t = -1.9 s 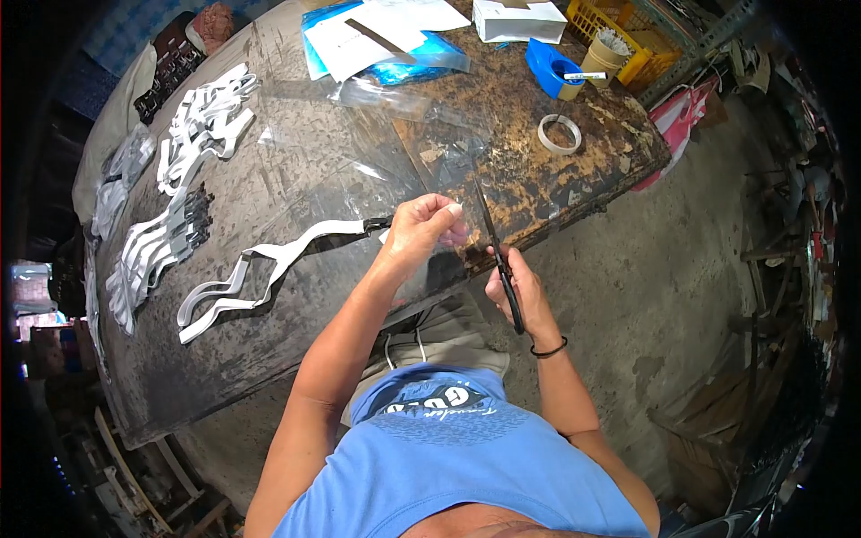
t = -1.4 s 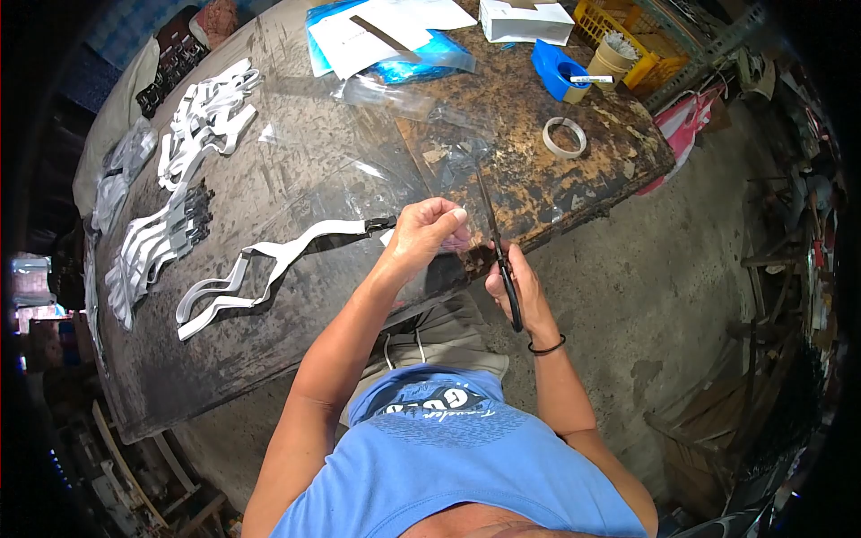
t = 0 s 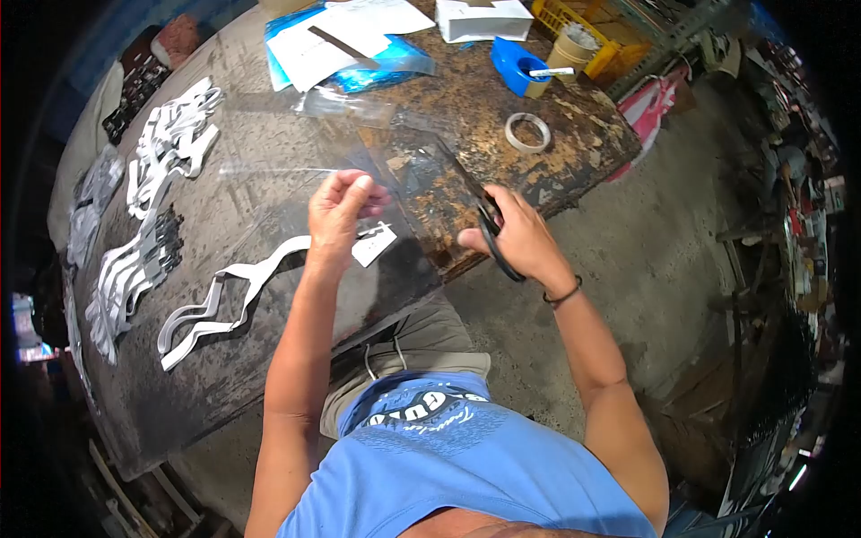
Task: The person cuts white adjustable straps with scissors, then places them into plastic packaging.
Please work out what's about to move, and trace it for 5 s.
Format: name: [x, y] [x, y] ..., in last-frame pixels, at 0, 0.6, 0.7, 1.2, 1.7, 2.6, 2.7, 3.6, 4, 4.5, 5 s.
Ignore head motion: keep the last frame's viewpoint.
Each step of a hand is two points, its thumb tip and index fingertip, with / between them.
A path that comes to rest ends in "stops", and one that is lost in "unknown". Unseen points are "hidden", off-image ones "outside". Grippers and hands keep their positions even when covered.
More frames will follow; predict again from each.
black-handled scissors: [484, 210] [490, 190] [486, 198] [485, 198] [492, 202] [601, 171] [595, 159] [590, 154] stops
clear plastic sleeve: [352, 202] [360, 197] [384, 193] [396, 192] [414, 188] [407, 185] [396, 185] [426, 173] [396, 154] [225, 188] hidden
left hand: [364, 179]/[367, 179] [349, 166]/[352, 166] [373, 175]/[373, 174] [405, 174]/[406, 178] [430, 156]/[433, 156] [430, 160]/[437, 133] [426, 153]/[431, 121] [418, 129]/[409, 134] outside outside/[175, 524] [123, 306]/[93, 268]
right hand: [461, 239]/[487, 191] [493, 218]/[492, 160] [489, 223]/[486, 163] [501, 226]/[490, 168] [503, 229]/[486, 173] [596, 166]/[613, 142] [592, 156]/[606, 135] [465, 130]/[469, 132] [449, 120]/[456, 124] [196, 80]/[200, 70] unknown

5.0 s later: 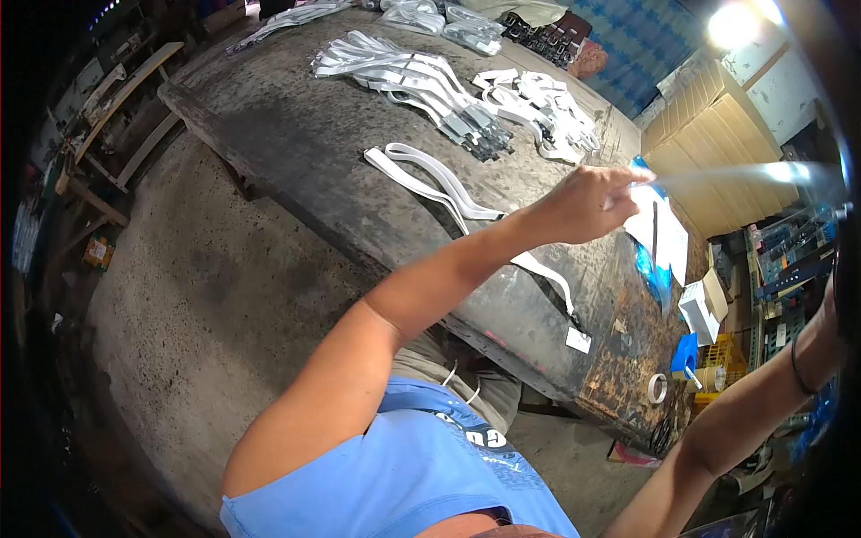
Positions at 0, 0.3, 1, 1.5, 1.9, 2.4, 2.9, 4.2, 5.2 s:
white Y-shaped adjustable strap: [478, 218] [478, 218] [478, 218] [478, 218] [478, 218] [478, 218] [478, 218] [478, 218] [508, 238]
clear plastic sleeve: [747, 175] [508, 295] [526, 325] [529, 325] [531, 328] [534, 342] [539, 336] [542, 332] [421, 283]
left hand: [636, 215]/[638, 169] [435, 252]/[468, 220] [526, 312]/[524, 313] [530, 311]/[525, 313] [538, 319]/[532, 318] [547, 318]/[537, 318] [543, 315]/[539, 313] [539, 317]/[536, 315] [415, 254]/[418, 256]

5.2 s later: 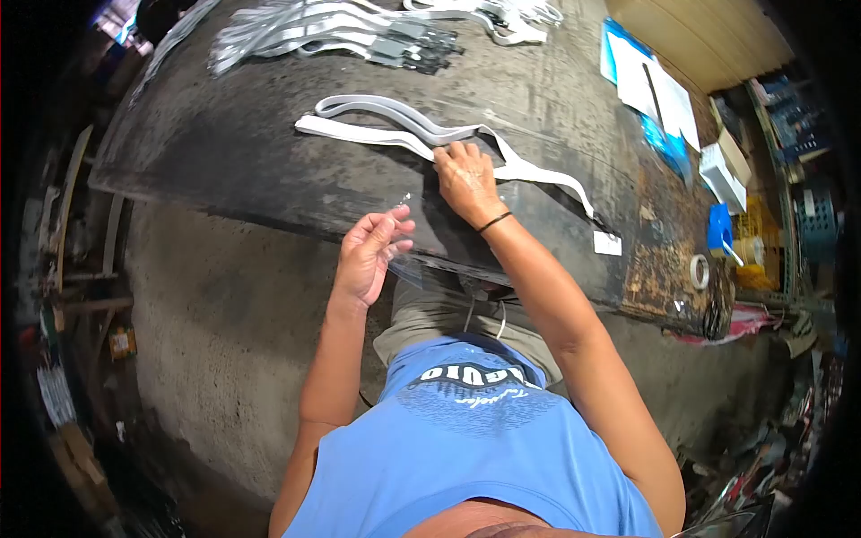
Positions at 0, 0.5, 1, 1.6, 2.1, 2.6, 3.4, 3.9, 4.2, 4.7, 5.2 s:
white Y-shaped adjustable strap: [492, 161] [482, 165] [460, 176] [486, 155] [453, 153] [445, 149] [447, 169] [436, 188] [422, 198] [466, 135] [439, 144]
clear plastic sleeve: [410, 249] [374, 190] [414, 198] [386, 220] [387, 205] [387, 221] [399, 243] [375, 263] [365, 254] [175, 237] [291, 143]
left hand: [390, 220]/[395, 220] [321, 130]/[325, 130] [405, 157]/[407, 159] [385, 168]/[381, 168] [375, 174]/[364, 169] [386, 188]/[386, 172] [414, 203]/[421, 197] [410, 210]/[416, 206] [394, 206]/[400, 199] [188, 190]/[169, 194] [266, 143]/[267, 157]
right hand: [441, 169]/[442, 157] [455, 184]/[442, 158] [434, 110]/[417, 115] [469, 137]/[453, 107] [461, 158]/[426, 138] [449, 165]/[414, 155] [427, 198]/[425, 174] [413, 183]/[415, 169] [400, 203]/[397, 172] [452, 123]/[438, 91] [367, 127]/[362, 107]

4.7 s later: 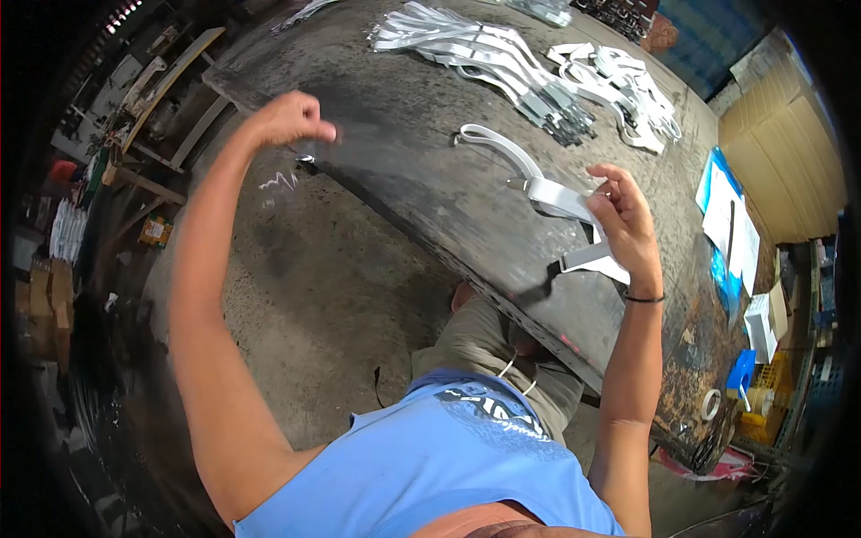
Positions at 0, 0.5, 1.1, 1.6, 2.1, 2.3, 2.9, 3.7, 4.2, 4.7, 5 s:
white Y-shaped adjustable strap: [581, 213] [555, 204] [547, 219] [542, 222] [559, 235] [565, 236] [577, 248] [582, 269] [565, 260] [565, 258] [572, 264]
clear plastic sleeve: [296, 168] [443, 149] [429, 154] [428, 166] [433, 164] [447, 163] [473, 170] [465, 168] [466, 169] [474, 174] [493, 193]
left hand: [331, 136]/[309, 129] [418, 137]/[411, 149] [465, 158]/[481, 160] [473, 171]/[483, 172] [488, 189]/[495, 190] [500, 196]/[504, 197] [518, 210]/[518, 207] [530, 225]/[527, 220] [531, 226]/[527, 223] [541, 236]/[537, 232] [552, 247]/[549, 243]
right hand: [587, 201]/[587, 171] [516, 170]/[517, 151] [523, 206]/[536, 176] [508, 210]/[512, 195] [527, 231]/[533, 199] [527, 229]/[536, 200] [540, 246]/[550, 223] [619, 329]/[634, 306] [557, 278]/[563, 264] [555, 272]/[563, 260] [573, 274]/[580, 265]

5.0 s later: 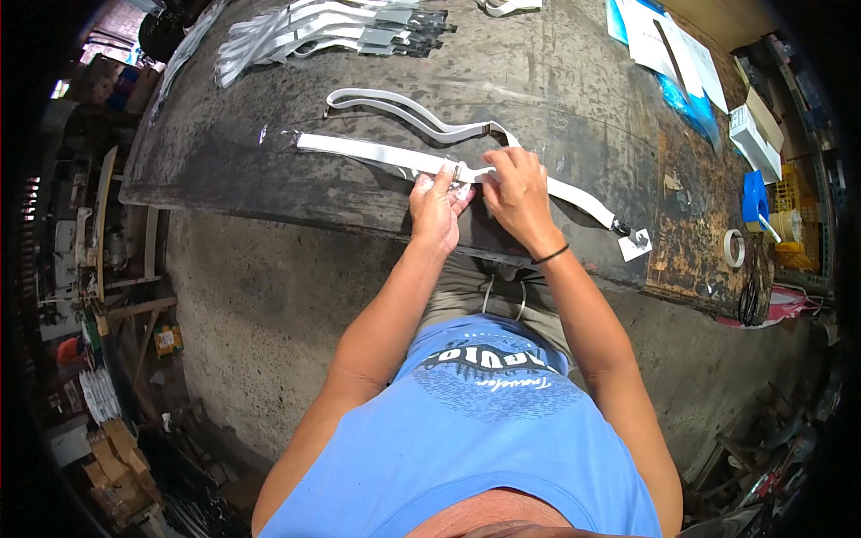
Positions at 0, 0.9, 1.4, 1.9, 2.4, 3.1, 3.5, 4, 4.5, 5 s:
white Y-shaped adjustable strap: [478, 169] [476, 166] [485, 176] [496, 174] [508, 176] [501, 177] [520, 177] [507, 179] stops
clear plastic sleeve: [357, 151] [352, 161] [349, 168] [338, 169] [351, 171] [352, 171] [352, 170] [330, 169] stops
clear plastic sleeve: [538, 97] [538, 97] [538, 97] [538, 97] [538, 97] [538, 97] [537, 100] [504, 81] [514, 97] [508, 98]
left hand: [446, 165]/[445, 161] [277, 138]/[270, 139] [379, 153]/[368, 132] [455, 180]/[439, 169] [467, 170]/[453, 170] [453, 162]/[443, 148] [462, 159]/[456, 151] [481, 79]/[472, 52] [505, 94]/[484, 89] [494, 97]/[478, 93]
right hand: [481, 180]/[483, 167] [474, 177]/[483, 174] [484, 178]/[491, 173] [529, 173]/[538, 152] [539, 194]/[548, 175] [536, 150]/[539, 141] [579, 81]/[572, 111] [525, 75]/[525, 71] [521, 84]/[524, 77] [509, 83]/[516, 79]

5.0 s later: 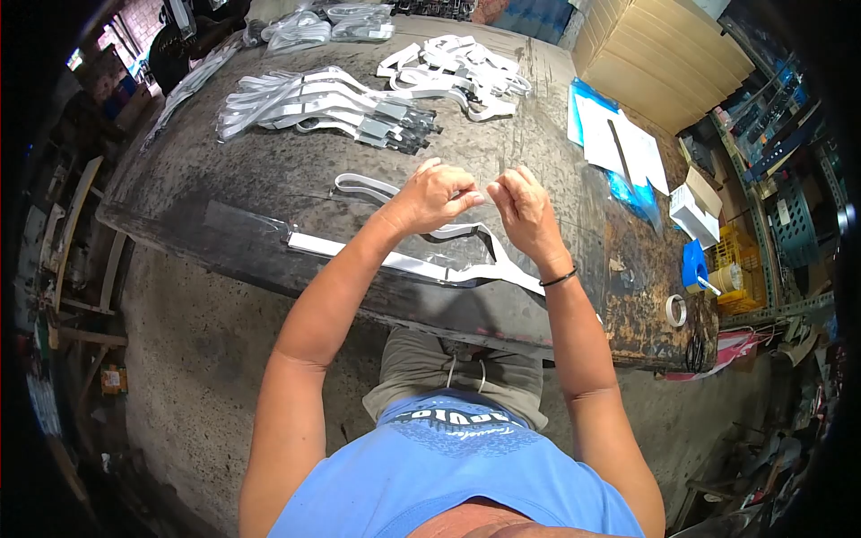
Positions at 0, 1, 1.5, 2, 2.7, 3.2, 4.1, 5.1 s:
clear plastic sleeve: [482, 199] [475, 197] [469, 199] [468, 202] [462, 203] [456, 198] [450, 205] [457, 208]
left hand: [482, 202]/[468, 197] [475, 200]/[461, 195] [469, 202]/[459, 197] [460, 201]/[451, 197] [457, 199]/[449, 195] [451, 190]/[442, 191] [447, 190]/[447, 193] [450, 193]/[438, 207]
right hand: [494, 191]/[500, 188] [481, 186]/[492, 191] [473, 187]/[484, 190] [472, 185]/[481, 189] [469, 189]/[472, 194] [465, 190]/[465, 192] [448, 206]/[456, 200] [452, 209]/[454, 208]

